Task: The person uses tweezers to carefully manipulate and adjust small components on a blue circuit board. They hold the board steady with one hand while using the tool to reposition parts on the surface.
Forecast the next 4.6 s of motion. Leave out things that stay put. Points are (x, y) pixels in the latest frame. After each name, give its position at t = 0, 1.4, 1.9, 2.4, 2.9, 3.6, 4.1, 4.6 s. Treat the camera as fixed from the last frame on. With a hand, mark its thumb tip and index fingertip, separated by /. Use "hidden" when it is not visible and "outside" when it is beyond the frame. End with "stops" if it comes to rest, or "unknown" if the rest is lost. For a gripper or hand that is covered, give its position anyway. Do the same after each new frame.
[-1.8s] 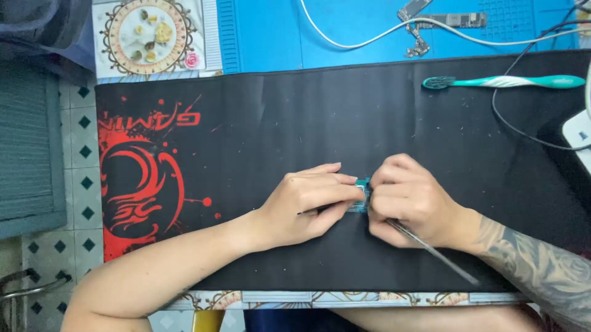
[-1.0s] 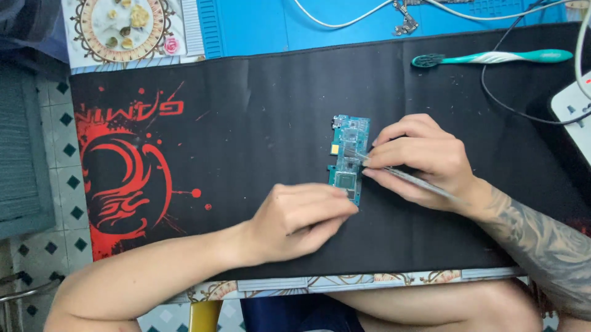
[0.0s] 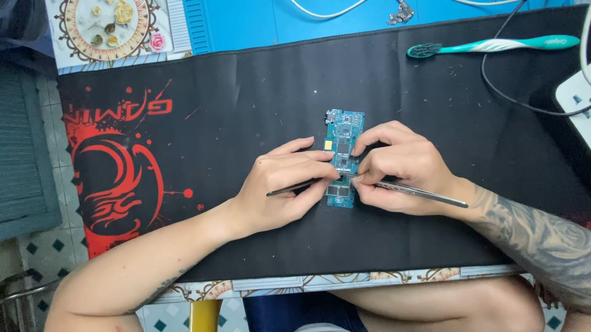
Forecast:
silver metal scalpel tool: (406, 189) (410, 199) (404, 199) (401, 199) (401, 201) (402, 205) stops
right hand: (356, 175)/(368, 189) (360, 176)/(378, 194) (357, 177)/(372, 193) (353, 179)/(368, 195) (351, 181)/(365, 195) (345, 188)/(369, 196) stops

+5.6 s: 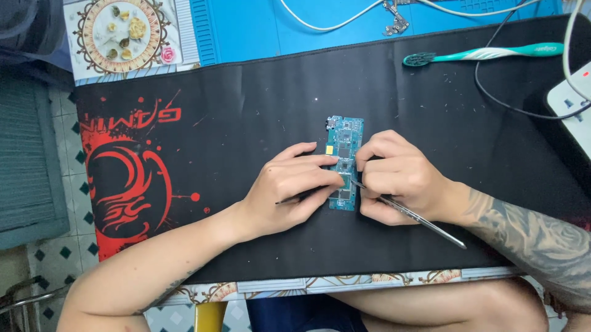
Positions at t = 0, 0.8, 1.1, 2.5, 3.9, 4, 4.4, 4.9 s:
silver metal scalpel tool: (408, 212) (411, 214) (410, 211) (406, 218) (408, 216) (412, 220) (412, 217) (424, 197)
right hand: (359, 188)/(377, 202) (356, 191)/(378, 203) (357, 189)/(379, 201) (356, 192)/(379, 204) (355, 193)/(376, 203) (354, 198)/(376, 210) (355, 196)/(376, 210) (369, 181)/(381, 194)

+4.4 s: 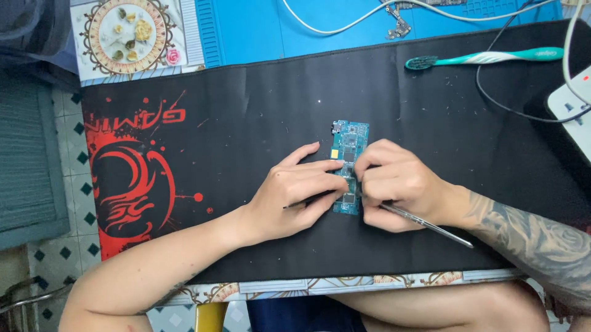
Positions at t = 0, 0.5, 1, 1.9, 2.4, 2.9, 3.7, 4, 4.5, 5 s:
silver metal scalpel tool: (415, 218) (426, 197) (418, 205) (420, 202) (419, 203) (426, 193) (416, 185) (412, 187) (416, 200) (421, 206)
right hand: (358, 196)/(379, 210) (371, 182)/(383, 195) (365, 188)/(376, 201) (366, 189)/(375, 202) (365, 185)/(376, 199) (368, 183)/(377, 197) (375, 171)/(359, 168) (366, 178)/(367, 182) (372, 185)/(381, 199) (371, 186)/(387, 202)

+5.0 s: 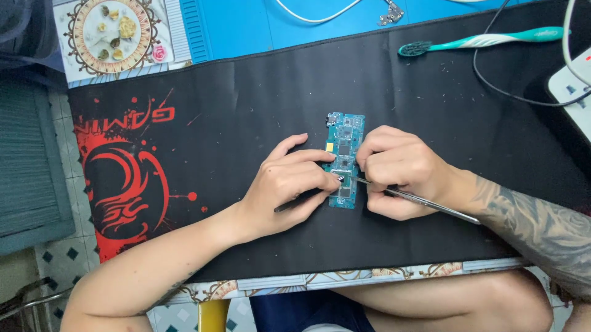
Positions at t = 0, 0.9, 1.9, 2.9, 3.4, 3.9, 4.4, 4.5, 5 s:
silver metal scalpel tool: (416, 199) (416, 202) (418, 203) (386, 216) (382, 225) (379, 227) (387, 224) (387, 211) (415, 215)
black tweezers: (306, 196) (306, 195) (305, 195) (301, 196) (302, 195) (298, 193) (300, 208) stops
right hand: (364, 180)/(380, 196) (362, 184)/(381, 199) (364, 186)/(382, 200) (356, 190)/(344, 180) (357, 212)/(359, 198) (350, 219)/(357, 208) (356, 217)/(357, 207) (357, 198)/(361, 194) (374, 205)/(373, 208)

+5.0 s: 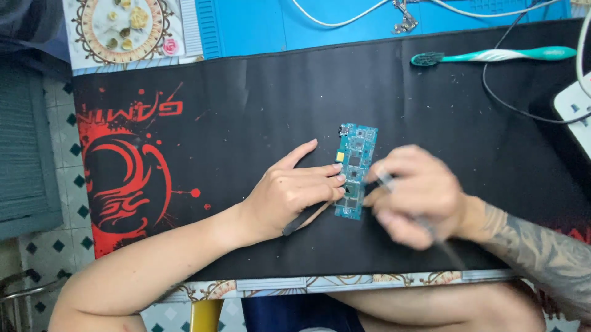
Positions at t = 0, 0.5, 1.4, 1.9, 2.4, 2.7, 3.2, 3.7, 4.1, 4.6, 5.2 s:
silver metal scalpel tool: (422, 221) (426, 171) (429, 188) (423, 194) (424, 191) (421, 197) (433, 197) stops
black tweezers: (310, 212) (308, 206) (314, 196) (314, 196) (314, 198) (314, 198) (321, 206) stops
left hand: (337, 196)/(336, 199) (343, 199)/(351, 197) (346, 191)/(357, 191) (345, 193)/(356, 193) (347, 194)/(357, 194) (346, 194)/(356, 194) (350, 202)/(361, 202) stops
right hand: (383, 210)/(379, 213) (382, 154)/(372, 143) (373, 192)/(385, 198) (368, 197)/(378, 204) (369, 192)/(379, 202) (370, 197)/(380, 206) (377, 197)/(391, 203) (375, 199)/(387, 207) stops

